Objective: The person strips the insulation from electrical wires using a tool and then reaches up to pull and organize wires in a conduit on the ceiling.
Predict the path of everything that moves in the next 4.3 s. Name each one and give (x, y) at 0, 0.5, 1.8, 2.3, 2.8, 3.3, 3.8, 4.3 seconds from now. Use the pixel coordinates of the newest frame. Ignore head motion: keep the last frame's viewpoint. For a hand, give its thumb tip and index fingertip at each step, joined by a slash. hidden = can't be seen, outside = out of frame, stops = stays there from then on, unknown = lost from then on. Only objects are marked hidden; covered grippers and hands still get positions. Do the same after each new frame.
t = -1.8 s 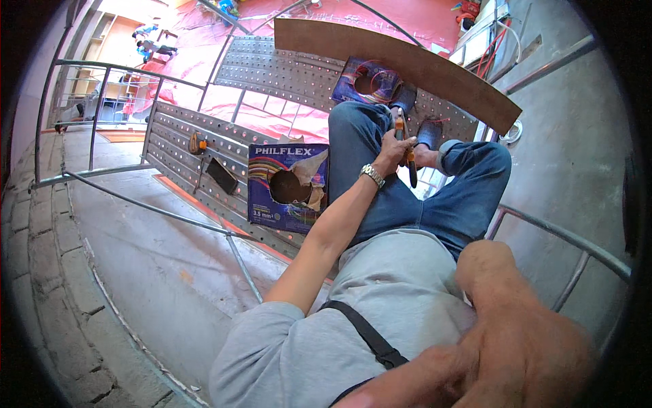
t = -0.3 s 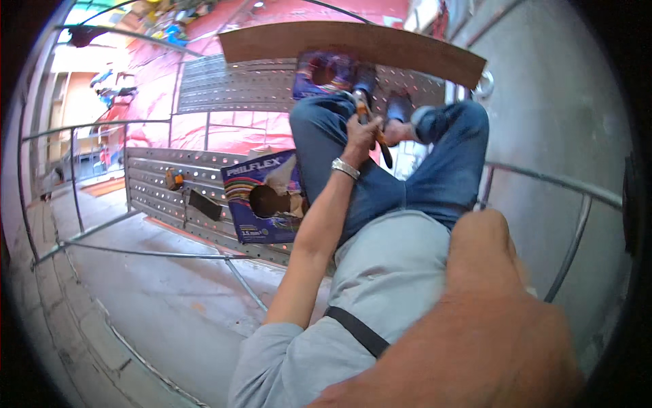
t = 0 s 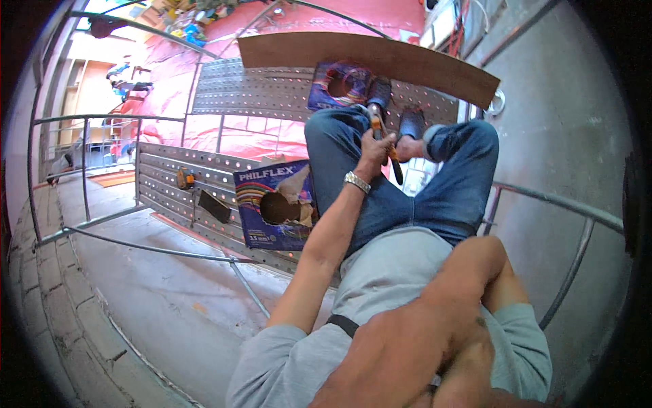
orange and black utility knife: (376, 125) (373, 125) (380, 129) (378, 128) (377, 127) (381, 128) (384, 128) (398, 123)
pliers with orange and black handles: (393, 158) (391, 155) (399, 153) (409, 146) (404, 145) (409, 147) (415, 139) (421, 135)
left hand: (395, 133)/(386, 135) (392, 134)/(385, 134) (394, 136)/(390, 137) (392, 137)/(386, 136) (391, 134)/(387, 134) (393, 134)/(388, 136) (394, 138)/(393, 141) (403, 133)/(400, 136)
right hand: outside (378, 200)/(358, 219) (391, 159)/(390, 155) (400, 145)/(399, 146) (401, 140)/(398, 148) (405, 143)/(404, 147) (401, 136)/(400, 139) (402, 134)/(405, 128)

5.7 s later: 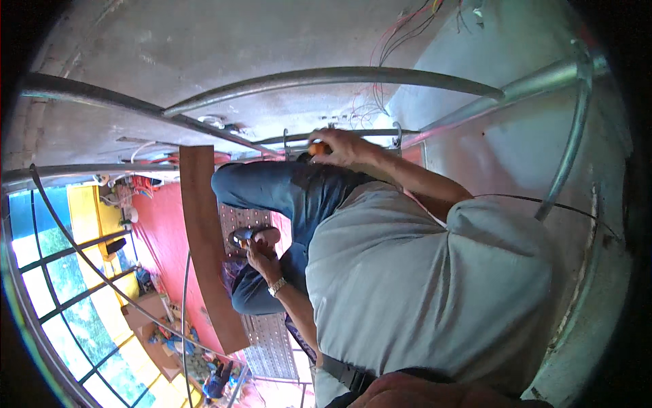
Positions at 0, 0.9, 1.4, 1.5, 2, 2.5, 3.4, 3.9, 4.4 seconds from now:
pliers with orange and black handles: (318, 149) (372, 167) stops
bundle of red, black and yellow wires: (420, 17) (420, 17) (420, 17) (420, 17) (420, 17) (444, 1) outside (440, 14) (459, 16)
right hand: (316, 161)/(314, 144) (363, 141)/(361, 132) (316, 150)/(298, 142) (326, 128)/(304, 123) (328, 25)/(329, 21) unknown

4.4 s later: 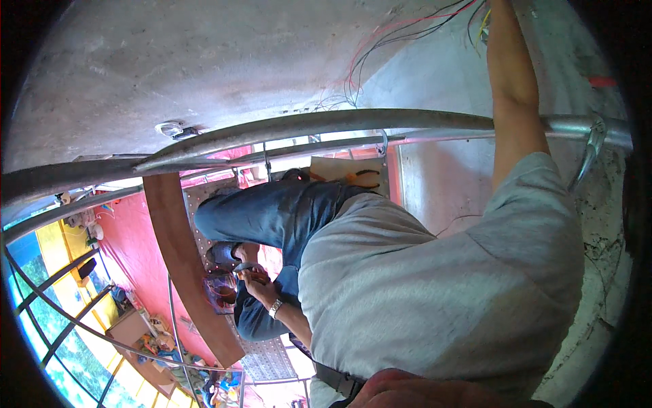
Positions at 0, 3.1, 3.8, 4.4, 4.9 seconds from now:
bundle of red, black and yellow wires: (446, 15) hidden outside (436, 4) (439, 5)
left hand: (247, 271)/(250, 268) (246, 272)/(249, 270) (236, 201)/(239, 200) (227, 206)/(231, 207) (235, 251)/(240, 253)

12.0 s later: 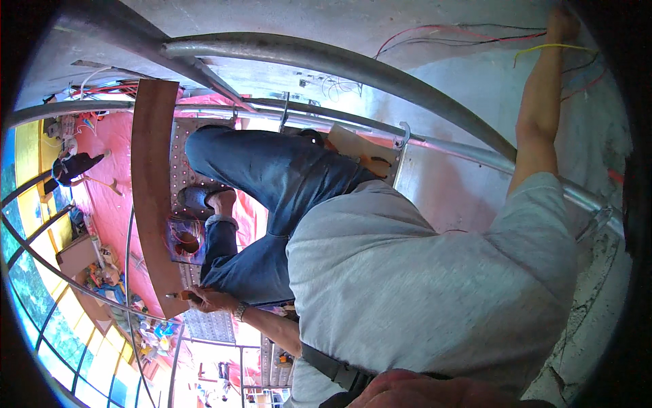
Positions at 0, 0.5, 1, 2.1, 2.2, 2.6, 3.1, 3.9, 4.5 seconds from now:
orange and black utility knife: (186, 296) (187, 296) (197, 289) (190, 283) (189, 284) (199, 289) (222, 298) (214, 299) (213, 297)
left hand: (189, 287)/(189, 286) (193, 288)/(192, 286) (198, 281)/(199, 279) (194, 276)/(198, 278) (194, 276)/(197, 278) (200, 282)/(202, 281) (223, 292)/(223, 290) (216, 291)/(222, 291) (216, 290)/(218, 290)

